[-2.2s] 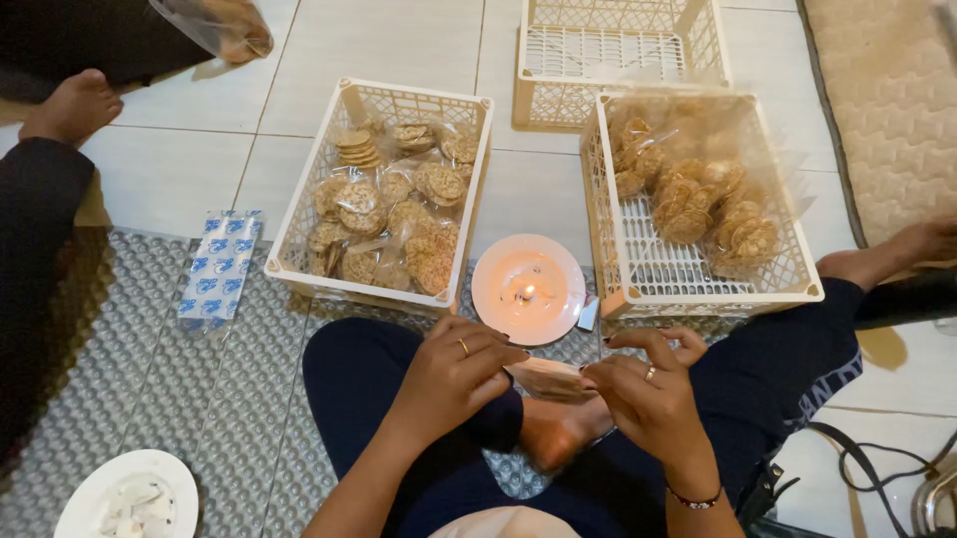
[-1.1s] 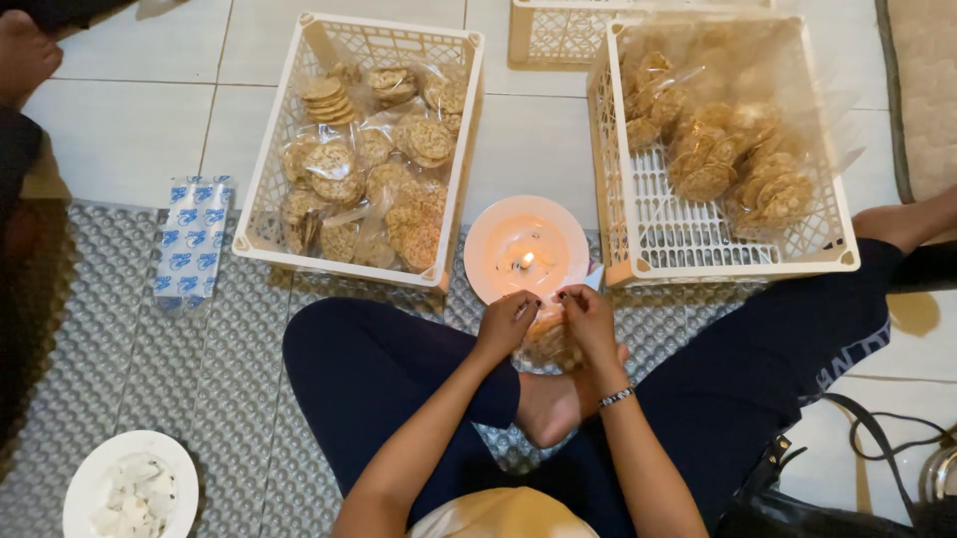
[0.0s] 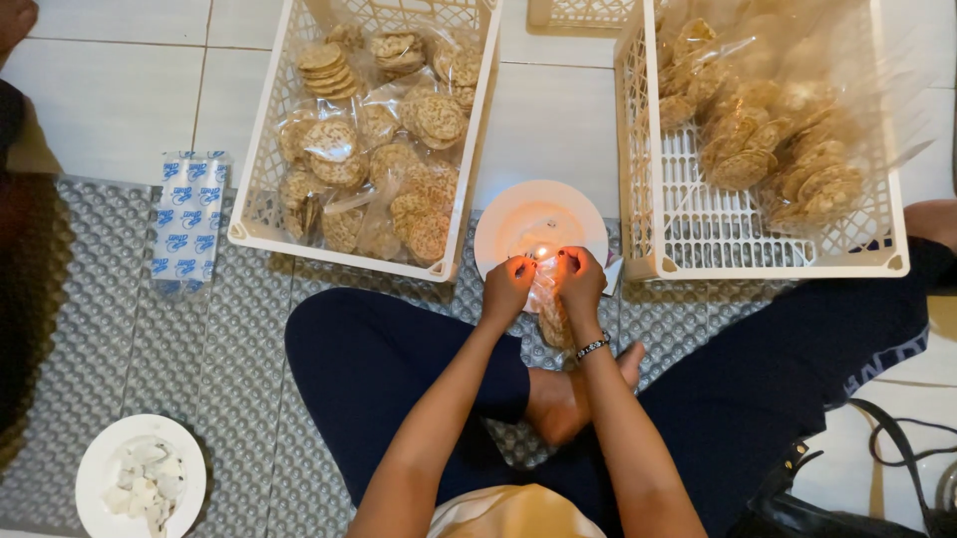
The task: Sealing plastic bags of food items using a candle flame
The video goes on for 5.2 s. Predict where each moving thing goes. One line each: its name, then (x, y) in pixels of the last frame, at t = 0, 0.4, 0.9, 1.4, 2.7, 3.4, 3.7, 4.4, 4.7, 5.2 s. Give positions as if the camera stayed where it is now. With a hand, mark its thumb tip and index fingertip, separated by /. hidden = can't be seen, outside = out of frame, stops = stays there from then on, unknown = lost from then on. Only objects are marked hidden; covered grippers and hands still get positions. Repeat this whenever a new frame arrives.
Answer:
clear plastic bag of round crackers: (550, 311) (551, 311) (549, 313) (547, 314) (554, 308) (550, 304) (544, 313) (562, 345) (595, 463) outside
left hand: (531, 271)/(533, 277) (528, 273)/(531, 277) (527, 271)/(529, 276) (526, 276)/(527, 280) (532, 266)/(533, 270) (530, 265)/(531, 270) (525, 276)/(525, 281) (548, 358)/(549, 354) (570, 461)/(573, 459) outside
right hand: (565, 255)/(563, 250) (561, 255)/(560, 252) (556, 258)/(556, 255) (551, 260)/(550, 262) (569, 250)/(566, 248) (566, 250)/(565, 250) (558, 257)/(557, 259) (599, 340)/(597, 334) (598, 469)/(621, 422) (597, 524)/(598, 531)

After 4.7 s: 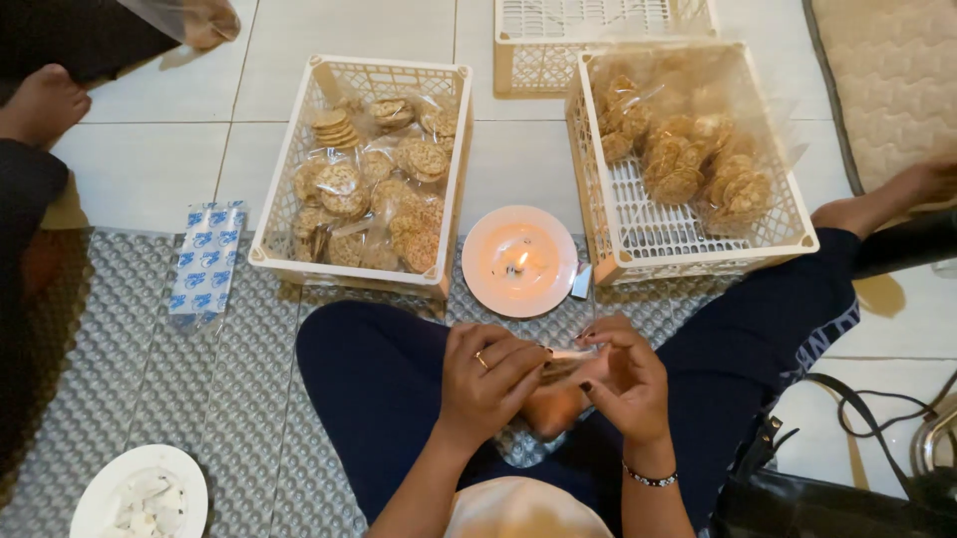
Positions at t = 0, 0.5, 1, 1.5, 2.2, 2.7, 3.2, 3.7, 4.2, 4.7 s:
clear plastic bag of round crackers: (568, 366) (571, 417) (567, 403) (552, 378) (564, 375) (569, 372) (567, 372) (566, 372) (572, 359) (555, 350)
left hand: (546, 361)/(548, 355) (553, 400)/(556, 400) (554, 393)/(557, 396) (548, 386)/(553, 390) (551, 380)/(557, 384) (552, 377)/(556, 381) (545, 368)/(548, 369) (554, 361)/(555, 360) (549, 353)/(550, 352) (523, 344)/(522, 342)
right hand: (573, 378)/(588, 339) (571, 396)/(572, 403) (577, 401)/(580, 403) (572, 395)/(564, 382) (602, 388)/(583, 359) (599, 389)/(589, 351) (562, 372)/(567, 340) (569, 353)/(579, 354) (588, 342)/(603, 356) (583, 315)/(584, 319)

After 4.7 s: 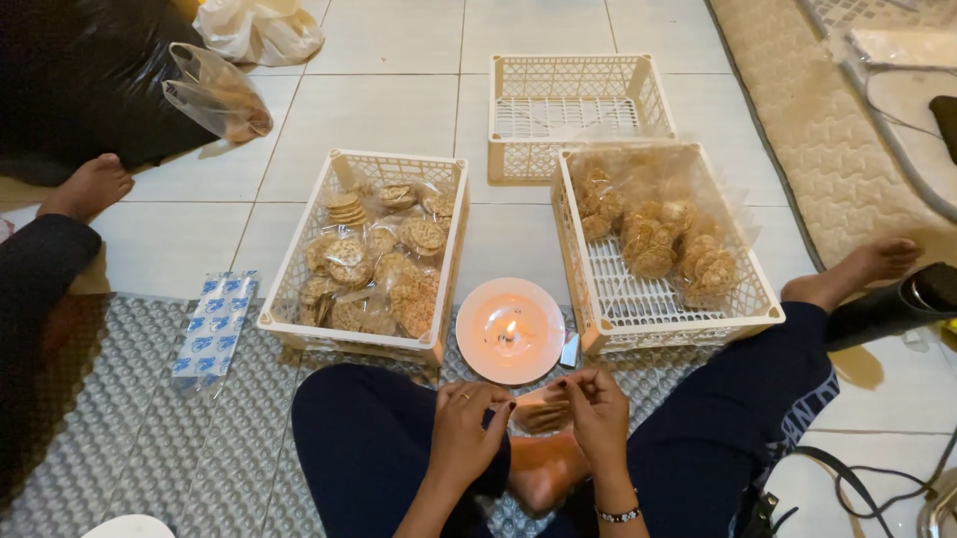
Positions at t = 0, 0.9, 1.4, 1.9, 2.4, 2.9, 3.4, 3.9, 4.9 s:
clear plastic bag of round crackers: (540, 412) (515, 395) (511, 384) (517, 386) (516, 383) (515, 382) (515, 382) (518, 381) (522, 378)
left hand: (509, 405)/(508, 403) (493, 373)/(492, 375) (488, 356)/(490, 358) (490, 354)/(493, 354) (491, 347)/(494, 350) (492, 345)/(492, 348) (490, 344)/(489, 347) (495, 340)/(493, 344) (501, 336)/(499, 341)
right hand: (567, 379)/(567, 383) (530, 360)/(526, 360) (526, 347)/(524, 343) (532, 345)/(530, 344) (533, 339)/(533, 339) (534, 336)/(534, 335) (532, 336)/(533, 333) (535, 336)/(536, 335) (541, 336)/(542, 336)

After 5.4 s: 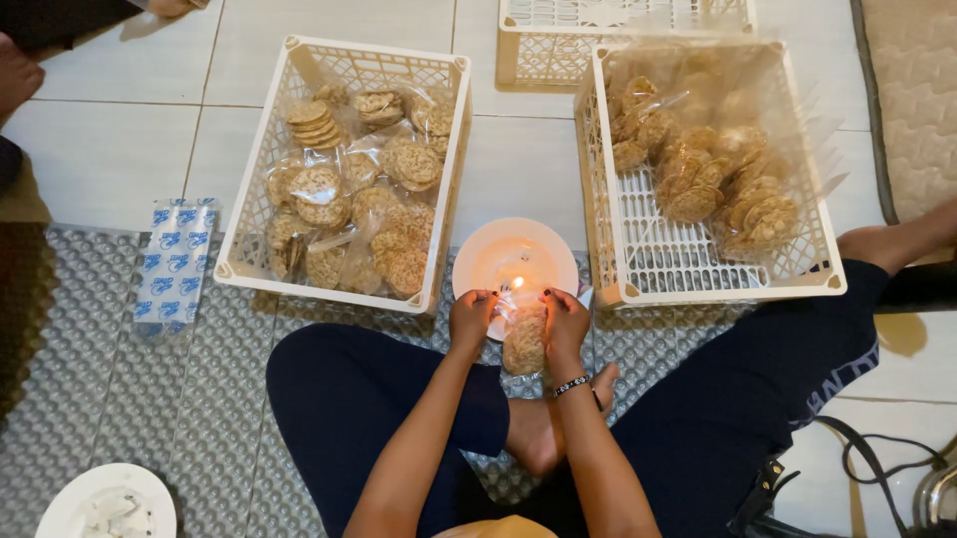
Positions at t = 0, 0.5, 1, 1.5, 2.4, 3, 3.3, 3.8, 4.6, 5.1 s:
clear plastic bag of round crackers: (523, 339) (522, 343) (516, 348) (526, 373) (558, 455) (584, 476) (563, 455) (554, 459) (573, 483) (569, 445)
left hand: (497, 297)/(496, 296) (494, 299)/(493, 300) (487, 311)/(485, 309) (506, 362)/(501, 347) (566, 472)/(563, 450) (550, 493)/(555, 495) outside/(555, 451) (593, 537)/(560, 462) (570, 474)/(557, 476) (579, 421)/(583, 422)
right hand: (547, 292)/(549, 289) (541, 291)/(544, 288) (535, 299)/(536, 296) (556, 341)/(551, 339) (632, 435)/(627, 430) (649, 457)/(643, 453) (654, 455)/(644, 451) (631, 460)/(622, 454) (621, 461)/(616, 449) (609, 413)/(602, 413)

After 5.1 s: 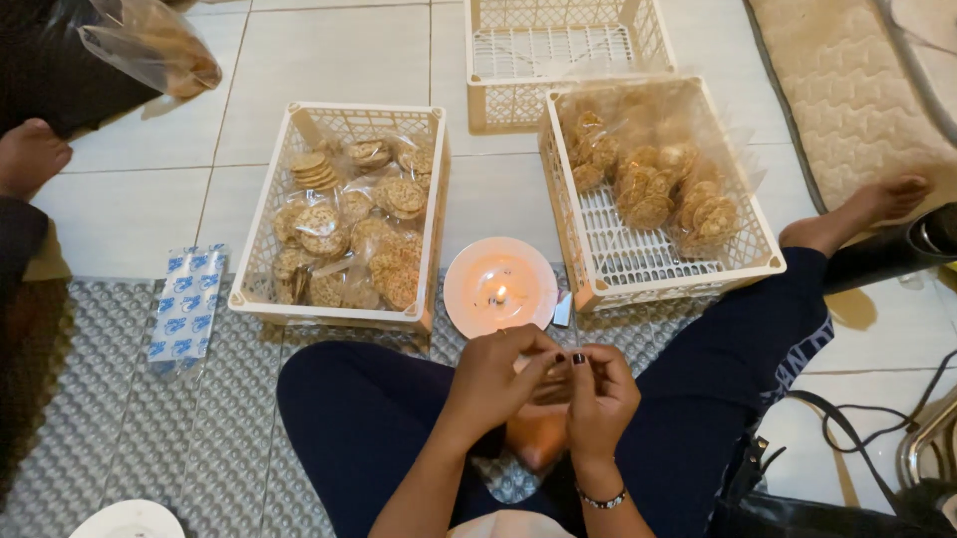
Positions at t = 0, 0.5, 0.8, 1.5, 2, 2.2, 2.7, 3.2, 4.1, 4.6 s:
clear plastic bag of round crackers: (550, 383) (525, 362) (523, 354) (523, 349) (522, 349) (522, 350) (514, 363) (516, 367) (527, 417) (527, 413)
left hand: (553, 353)/(558, 356) (515, 331)/(514, 330) (508, 324)/(509, 326) (502, 310)/(500, 314) (499, 314)/(498, 316) (499, 315)/(498, 318) (499, 336)/(494, 329) (526, 374)/(518, 330) (522, 389)/(526, 375) (524, 390)/(517, 360)
right hand: (583, 357)/(576, 357) (530, 324)/(528, 329) (523, 310)/(521, 314) (518, 299)/(515, 301) (513, 299)/(512, 303) (511, 301)/(511, 305) (517, 323)/(512, 324) (534, 351)/(528, 349) (534, 391)/(525, 393) (533, 394)/(527, 394)

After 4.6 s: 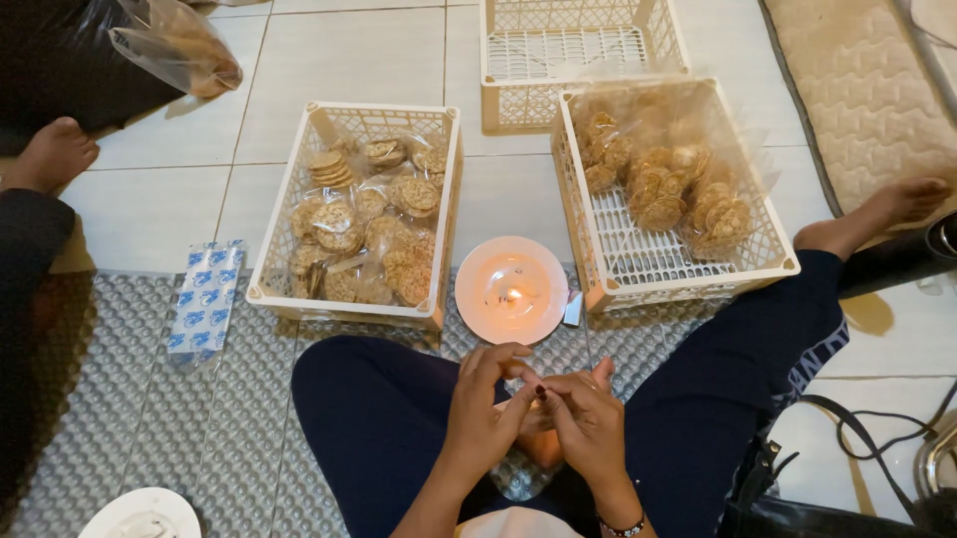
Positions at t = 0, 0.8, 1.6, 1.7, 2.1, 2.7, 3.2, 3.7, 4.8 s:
clear plastic bag of round crackers: (537, 407) (551, 400) (569, 381) (560, 371) (534, 351) (520, 347) stops
left hand: (534, 384)/(527, 355) (546, 383)/(545, 380) (544, 378)/(539, 375) (534, 362)/(530, 359) (533, 332)/(527, 332) (504, 307)/(503, 310) (495, 301)/(494, 306) (492, 302)/(493, 304) (502, 300)/(498, 302)
right hand: (543, 388)/(537, 388) (577, 375)/(569, 380) (611, 347)/(606, 348) (595, 334)/(589, 335) (538, 330)/(538, 313) (523, 305)/(523, 308) (525, 298)/(526, 304) (526, 298)/(527, 303) (536, 301)/(533, 304)

